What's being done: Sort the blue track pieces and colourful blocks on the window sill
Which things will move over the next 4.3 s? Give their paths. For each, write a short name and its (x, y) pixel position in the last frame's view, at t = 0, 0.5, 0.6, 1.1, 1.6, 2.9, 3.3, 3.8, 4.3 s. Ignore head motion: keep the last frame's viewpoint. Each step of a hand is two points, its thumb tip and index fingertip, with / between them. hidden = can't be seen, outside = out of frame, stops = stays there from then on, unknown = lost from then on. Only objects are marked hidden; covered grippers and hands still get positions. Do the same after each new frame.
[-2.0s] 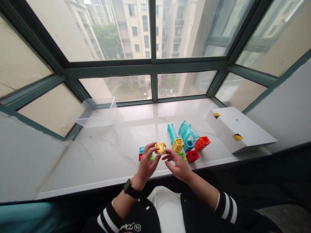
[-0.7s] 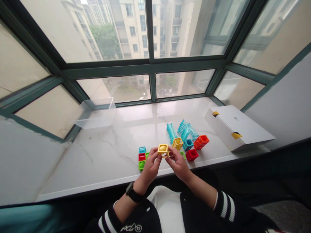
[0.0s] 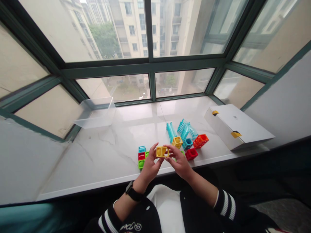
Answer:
yellow cube block: (162, 152) (168, 152) (169, 152) (180, 141) (184, 137) (179, 138) stops
left hand: (164, 157)/(158, 144) (167, 158)/(164, 148) (168, 158)/(166, 149) (176, 150)/(174, 138) (177, 145)/(174, 134) (177, 145)/(177, 138) (176, 144)/(175, 136) (147, 150)/(147, 146) (149, 151)/(150, 152)
right hand: (167, 158)/(165, 146) (172, 157)/(171, 143) (172, 156)/(172, 143) (182, 146)/(182, 133) (184, 142)/(184, 133) (181, 143)/(179, 135) (181, 143)/(178, 134) (181, 143)/(178, 134) (192, 143)/(186, 131)

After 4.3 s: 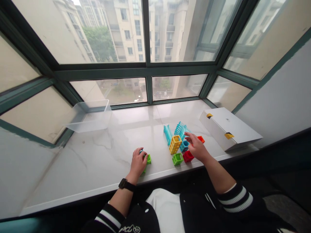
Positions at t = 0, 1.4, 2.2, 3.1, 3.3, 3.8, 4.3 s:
green cube block: (148, 159) (152, 160) (158, 148) (158, 148) (162, 150) (173, 154) (183, 154)
left hand: (147, 155)/(147, 155) (149, 154)/(149, 155) (148, 149)/(150, 144) (153, 149)/(154, 143) (156, 149)/(159, 145) (167, 154)/(168, 150) (177, 164)/(177, 152)
right hand: (189, 145)/(184, 133) (157, 166)/(154, 163) (165, 161)/(161, 153) (167, 156)/(167, 141) (168, 155)/(166, 142) (179, 158)/(176, 147) (187, 157)/(184, 147)

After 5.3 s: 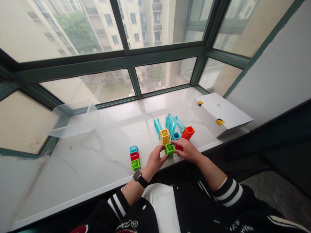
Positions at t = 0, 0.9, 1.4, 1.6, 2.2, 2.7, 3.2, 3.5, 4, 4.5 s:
green cube block: (136, 164) (136, 164) (136, 164) (136, 164) (136, 164) (136, 164) (146, 163) (147, 163) (149, 164) (143, 156)
red cube block: (135, 157) (135, 157) (135, 157) (135, 157) (135, 157) (135, 157) (142, 158) (141, 158) (142, 159) (140, 160)
left hand: (168, 155)/(168, 147) (168, 155)/(167, 148) (168, 155)/(167, 148) (162, 155)/(161, 148) (127, 160)/(128, 156) (131, 162)/(136, 156) (141, 164)/(142, 158) stops
right hand: (174, 151)/(170, 142) (174, 150)/(170, 142) (174, 151)/(170, 142) (175, 151)/(170, 142) (177, 144)/(174, 138) (145, 165)/(138, 159) (150, 168)/(148, 164) (151, 167)/(148, 164) (152, 165)/(150, 163) (149, 156)/(147, 156)

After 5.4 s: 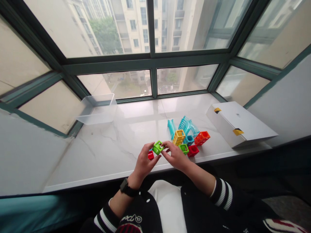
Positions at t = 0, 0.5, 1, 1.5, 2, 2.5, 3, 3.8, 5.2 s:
green cube block: (157, 148) (156, 148) (158, 148) (162, 151) (170, 150) (190, 145) (192, 146) (184, 146) (184, 147)
left hand: (159, 155)/(155, 143) (156, 153)/(152, 143) (157, 151)/(153, 142) (161, 156)/(158, 147) (170, 157)/(164, 147) (182, 155)/(179, 144) (182, 155)/(179, 142) (182, 155)/(181, 146) (162, 147)/(161, 141)
right hand: (162, 152)/(161, 147) (161, 156)/(159, 149) (161, 155)/(162, 141) (164, 154)/(159, 143) (173, 155)/(170, 141) (191, 150)/(190, 139) (193, 151)/(192, 141) (187, 151)/(185, 141) (187, 152)/(185, 141)

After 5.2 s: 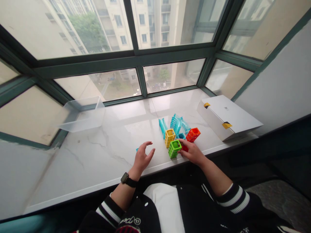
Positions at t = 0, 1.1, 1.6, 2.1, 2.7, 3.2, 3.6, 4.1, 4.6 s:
red cube block: hidden (148, 157) (150, 157) (151, 157) (144, 159) (147, 155) (160, 148) (145, 159) (141, 160)
blue cube block: (138, 150) (142, 154) (144, 158) (144, 158) (138, 157) (134, 155) (138, 155) (137, 145) (139, 144)
left hand: (153, 149)/(151, 143) (144, 158)/(146, 153) (145, 161)/(145, 156) (146, 161)/(146, 153) (140, 160)/(140, 154) (131, 154)/(134, 154) (134, 153)/(138, 152) (134, 146)/(145, 143) (134, 145)/(144, 144)
right hand: (178, 151)/(176, 140) (151, 161)/(145, 152) (153, 161)/(148, 152) (155, 160)/(151, 155) (147, 164)/(143, 155) (155, 159)/(151, 146) (168, 151)/(161, 136) (147, 164)/(144, 151) (147, 162)/(145, 146)

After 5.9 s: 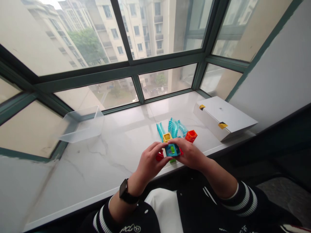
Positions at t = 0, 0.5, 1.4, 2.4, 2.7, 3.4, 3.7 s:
red cube block: (159, 155) (145, 153) (139, 160) stops
blue cube block: (173, 150) (186, 138) (180, 137) stops
left hand: (172, 158)/(169, 146) (153, 149)/(151, 143) (138, 153)/(139, 154) (138, 154)/(139, 154) (138, 154)/(139, 154) (138, 154)/(139, 154) (136, 153)/(138, 153)
right hand: (171, 155)/(167, 143) (186, 143)/(183, 133) (183, 140)/(178, 136) (182, 142)/(177, 138) (182, 143)/(177, 138) (185, 140)/(178, 133) (188, 139)/(183, 132)

